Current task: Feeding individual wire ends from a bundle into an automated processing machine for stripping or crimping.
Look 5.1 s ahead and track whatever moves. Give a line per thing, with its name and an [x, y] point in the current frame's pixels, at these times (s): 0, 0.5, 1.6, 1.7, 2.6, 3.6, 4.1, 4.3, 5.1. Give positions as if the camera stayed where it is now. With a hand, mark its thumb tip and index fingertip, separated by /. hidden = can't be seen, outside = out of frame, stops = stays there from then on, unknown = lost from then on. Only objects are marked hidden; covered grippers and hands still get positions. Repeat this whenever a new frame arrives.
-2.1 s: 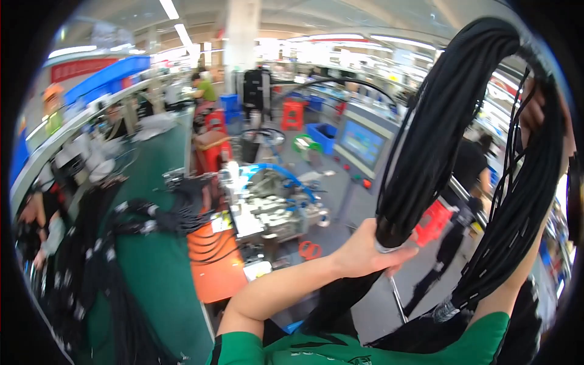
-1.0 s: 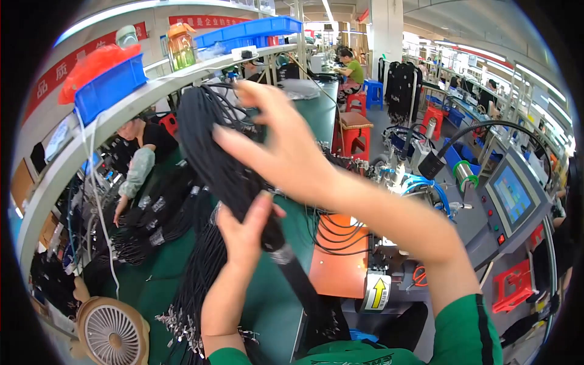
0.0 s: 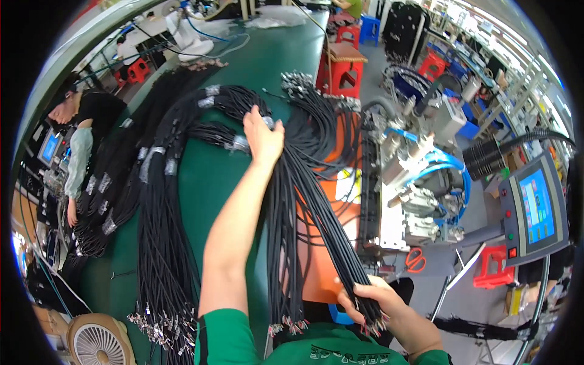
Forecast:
bundle of black cables: [290, 173] [294, 188] [303, 197] [306, 199] [295, 191] [289, 194] [289, 194] [287, 194] [287, 189]
left hand: [281, 123]/[254, 107] [343, 288]/[364, 275] [355, 291]/[365, 272] [356, 289]/[361, 273] [362, 293]/[363, 281] [359, 289]/[376, 272] [362, 284]/[374, 269] [361, 284]/[373, 268] [339, 274]/[352, 257]
right hand: [358, 285]/[337, 283] [367, 303]/[339, 314] [368, 274]/[367, 269] [371, 270]/[370, 268] [376, 282]/[371, 276] [378, 273]/[379, 271] [380, 269]/[381, 267] [375, 273]/[377, 267] [379, 284]/[379, 273]

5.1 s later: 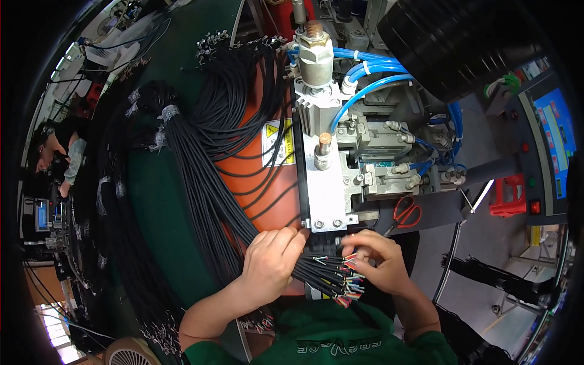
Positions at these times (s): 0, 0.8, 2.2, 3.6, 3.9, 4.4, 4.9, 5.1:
left hand: [295, 255]/[305, 233] [310, 280]/[312, 263] [319, 268]/[320, 260] [322, 269]/[334, 247] stops
right hand: [348, 260]/[344, 247] [330, 269]/[324, 259] [341, 256]/[343, 247] [348, 245]/[349, 240] stops

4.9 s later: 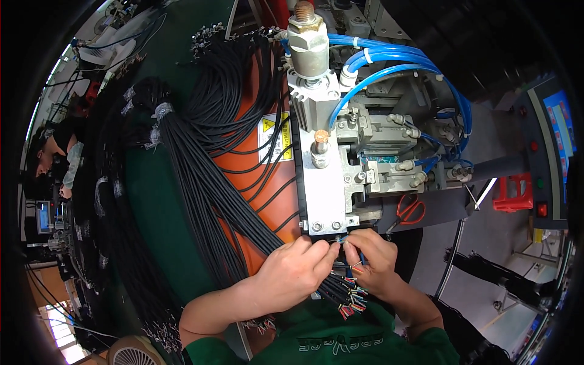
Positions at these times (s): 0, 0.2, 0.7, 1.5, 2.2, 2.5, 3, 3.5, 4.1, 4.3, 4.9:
left hand: [319, 269]/[334, 243] [321, 267]/[334, 243] [321, 265]/[335, 242] [320, 269]/[327, 249] [327, 265]/[327, 257] [322, 265]/[327, 256] [321, 278]/[322, 266] [320, 266]/[336, 241] [323, 266]/[332, 242] [323, 263]/[331, 242] [300, 257]/[307, 235]
right hand: [345, 244]/[348, 239] [347, 241]/[349, 236] [347, 242]/[351, 236] [346, 256]/[340, 250] [331, 255]/[330, 239] [346, 251]/[337, 239] [346, 256]/[337, 249] [347, 245]/[352, 243] [345, 243]/[347, 239] [346, 240]/[348, 236] [345, 263]/[339, 248]

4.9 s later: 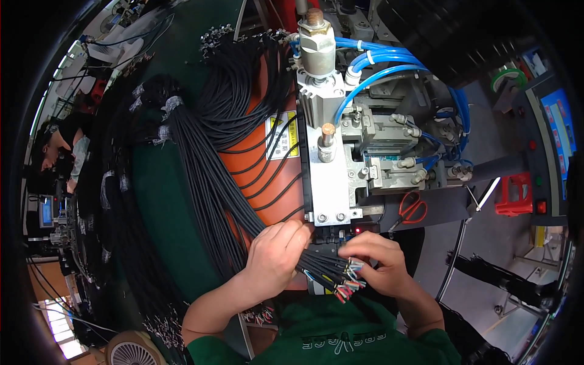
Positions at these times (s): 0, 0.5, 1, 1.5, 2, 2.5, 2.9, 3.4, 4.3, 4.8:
left hand: [304, 252]/[312, 231] [318, 273]/[326, 243] [325, 266]/[328, 243] [328, 270]/[328, 257] [331, 271]/[326, 257] [324, 265]/[335, 243] [325, 264]/[342, 239] [328, 258]/[336, 237] [317, 268]/[330, 245] [330, 266]/[341, 248]
right hand: [349, 259]/[343, 243] [349, 256]/[341, 243] [354, 242]/[341, 234] [344, 255]/[339, 250] [346, 249]/[337, 240] [347, 244]/[353, 241] [348, 241]/[351, 237] [349, 237]/[350, 230] [354, 246]/[345, 233] [352, 249]/[351, 236]

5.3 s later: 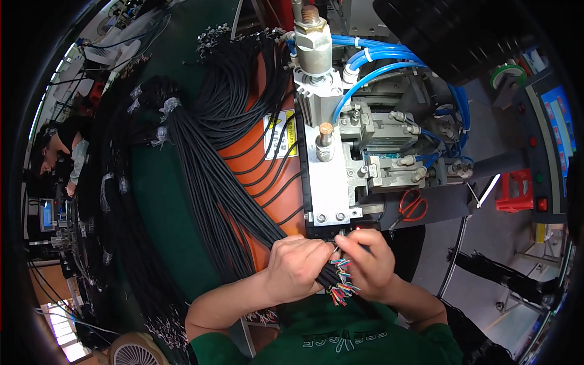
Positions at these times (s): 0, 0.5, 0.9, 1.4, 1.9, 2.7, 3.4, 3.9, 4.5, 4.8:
left hand: [333, 264]/[330, 254] [326, 268]/[326, 263] [323, 271]/[322, 267] [322, 263]/[338, 239] [328, 260]/[337, 236] [300, 253]/[309, 231] [324, 266]/[325, 246] [325, 265]/[333, 246] [333, 266]/[333, 251] [333, 265]/[336, 248]
right hand: [342, 254]/[336, 237] [348, 252]/[336, 246] [347, 255]/[337, 251] [351, 239]/[354, 238] [350, 237]/[351, 231] [349, 243]/[348, 235] [347, 247]/[333, 241] [345, 241]/[342, 230] [351, 244]/[341, 235] [349, 241]/[348, 234]

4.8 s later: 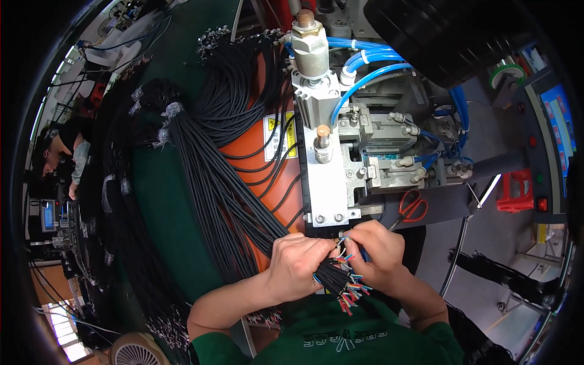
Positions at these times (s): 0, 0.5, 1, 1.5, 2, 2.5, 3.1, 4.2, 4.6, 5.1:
left hand: [333, 266]/[335, 249] [322, 262]/[335, 238] [323, 261]/[334, 238] [326, 258]/[337, 237] [299, 255]/[305, 233] [315, 262]/[315, 247] [323, 264]/[330, 251] [326, 268]/[332, 248] [323, 264]/[340, 240] [327, 260]/[336, 236]
right hand: [348, 242]/[348, 235] [349, 241]/[351, 236] [349, 238]/[350, 234] [348, 239]/[349, 230] [346, 239]/[347, 228] [341, 253]/[332, 236] [336, 257]/[337, 247] [344, 249]/[350, 239] [347, 241]/[351, 237] [350, 242]/[350, 231]

